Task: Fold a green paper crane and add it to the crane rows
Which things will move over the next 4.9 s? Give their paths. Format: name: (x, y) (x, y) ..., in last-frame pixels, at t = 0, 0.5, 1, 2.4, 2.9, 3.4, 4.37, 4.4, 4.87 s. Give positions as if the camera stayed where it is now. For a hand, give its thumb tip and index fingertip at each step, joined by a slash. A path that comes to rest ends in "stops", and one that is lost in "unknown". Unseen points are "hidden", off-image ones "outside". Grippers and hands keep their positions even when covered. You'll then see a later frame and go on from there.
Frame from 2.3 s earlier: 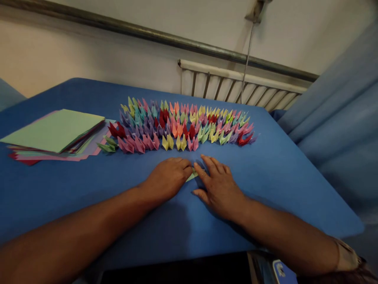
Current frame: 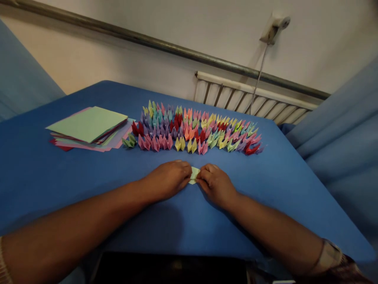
light green origami paper crane: (194, 174) (192, 175) (191, 175) (193, 176) (193, 176) (192, 175) (192, 175) (192, 175) (193, 161)
left hand: (190, 179)/(188, 181) (187, 176)/(186, 177) (188, 175)/(189, 170) (191, 179)/(188, 183) (190, 173)/(189, 175) (186, 170)/(186, 172) (192, 174)/(192, 172) (192, 173)/(191, 172) (189, 162)/(193, 163)
right hand: (198, 179)/(197, 181) (200, 180)/(196, 178) (200, 186)/(193, 180) (196, 179)/(193, 179) (198, 173)/(196, 175) (196, 171)/(197, 169) (196, 176)/(193, 164) (195, 175)/(193, 164) (197, 163)/(194, 163)

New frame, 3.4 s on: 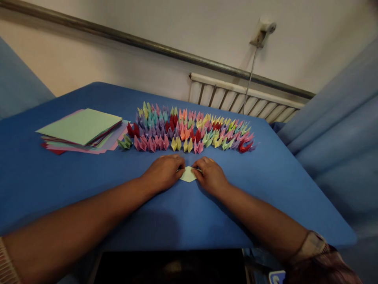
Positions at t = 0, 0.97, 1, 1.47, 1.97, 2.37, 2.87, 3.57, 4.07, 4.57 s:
light green origami paper crane: (188, 174) (189, 174) (189, 174) (189, 160) (188, 171) stops
left hand: (183, 170)/(183, 171) (189, 173)/(188, 172) (189, 172)/(188, 172) (186, 162)/(189, 162) (187, 173)/(189, 175) (186, 177)/(184, 177) (184, 172)/(183, 173) (185, 172)/(186, 172) (186, 168)/(187, 167) (185, 174)/(188, 173)
right hand: (193, 170)/(193, 169) (192, 175)/(190, 163) (192, 174)/(190, 164) (193, 162)/(191, 162) (193, 174)/(190, 174) (192, 177)/(192, 178) (195, 173)/(195, 175) (195, 180)/(189, 178) (194, 184)/(188, 179) (194, 184)/(188, 178)

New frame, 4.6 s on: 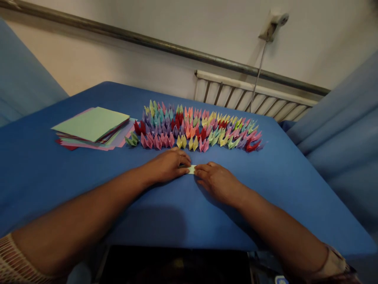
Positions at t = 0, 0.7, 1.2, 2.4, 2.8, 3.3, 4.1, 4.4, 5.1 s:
light green origami paper crane: (192, 169) (194, 169) (194, 169) (194, 169) (195, 168) (194, 170) (200, 158) (198, 163) (198, 161)
left hand: (189, 171)/(192, 170) (192, 171)/(192, 173) (190, 166)/(190, 168) (193, 169)/(193, 170) (192, 167)/(194, 165) (194, 169)/(196, 169) (200, 160)/(198, 163) (199, 161)/(195, 165) (197, 159)/(191, 155)
right hand: (199, 181)/(192, 175) (196, 172)/(196, 174) (197, 167)/(197, 169) (198, 169)/(197, 171) (198, 167)/(197, 164) (197, 169)/(197, 167) (198, 160)/(199, 160) (199, 158)/(205, 163) (201, 159)/(207, 155)

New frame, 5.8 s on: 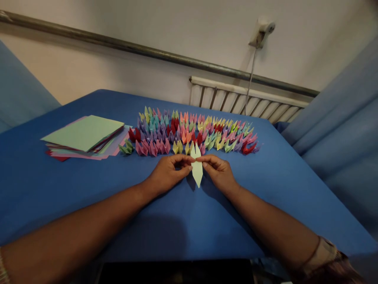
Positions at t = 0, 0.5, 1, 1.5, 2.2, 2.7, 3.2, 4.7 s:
left hand: (193, 168)/(195, 164) (194, 166)/(193, 165) (194, 164)/(187, 166) (194, 162)/(190, 170) (195, 163)/(189, 162) (196, 169)/(197, 168) (195, 166)/(193, 169) (193, 168)/(195, 164)
right hand: (202, 164)/(197, 161) (198, 165)/(198, 165) (196, 166)/(202, 163) (195, 166)/(199, 173) (197, 164)/(201, 171) (197, 169)/(199, 172) (198, 170)/(195, 168) (201, 169)/(197, 166)

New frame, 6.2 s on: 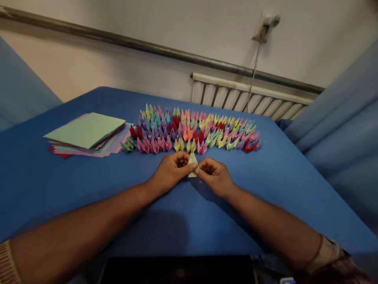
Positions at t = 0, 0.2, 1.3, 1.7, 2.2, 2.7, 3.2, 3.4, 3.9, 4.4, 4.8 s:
light green origami paper crane: (193, 166) (193, 166) (196, 157) (202, 156) (199, 159) (198, 160) (198, 159) (198, 158) (193, 165) (197, 160) (194, 159)
left hand: (198, 164)/(191, 166) (194, 156)/(192, 167) (197, 161)/(192, 164) (199, 164)/(197, 163) (198, 165)/(195, 167) (201, 167)/(195, 164) (199, 165)/(194, 164) (199, 167)/(193, 166) (197, 162)/(190, 163) (200, 167)/(194, 166) (198, 163)/(189, 162)
right hand: (193, 169)/(201, 173) (193, 171)/(200, 174) (198, 165)/(200, 165) (201, 163)/(202, 164) (201, 165)/(200, 167) (200, 165)/(200, 169) (197, 164)/(200, 168) (197, 165)/(199, 169) (192, 172)/(197, 175) (195, 168)/(197, 170) (194, 168)/(197, 172)

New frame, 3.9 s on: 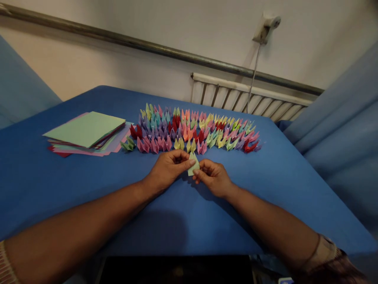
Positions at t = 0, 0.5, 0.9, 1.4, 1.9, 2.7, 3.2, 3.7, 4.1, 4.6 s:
left hand: (197, 162)/(190, 163) (199, 167)/(194, 166) (197, 163)/(189, 162) (198, 166)/(193, 166) (199, 166)/(194, 167) (194, 167)/(196, 162) (199, 174)/(201, 176) (201, 169)/(196, 171) stops
right hand: (192, 172)/(196, 175) (195, 167)/(197, 170) (194, 168)/(196, 172) (202, 163)/(202, 161) (206, 162)/(204, 164) (202, 165)/(200, 164) (201, 168)/(200, 169) (199, 164)/(200, 163) (200, 165)/(201, 168) (200, 163)/(197, 166)

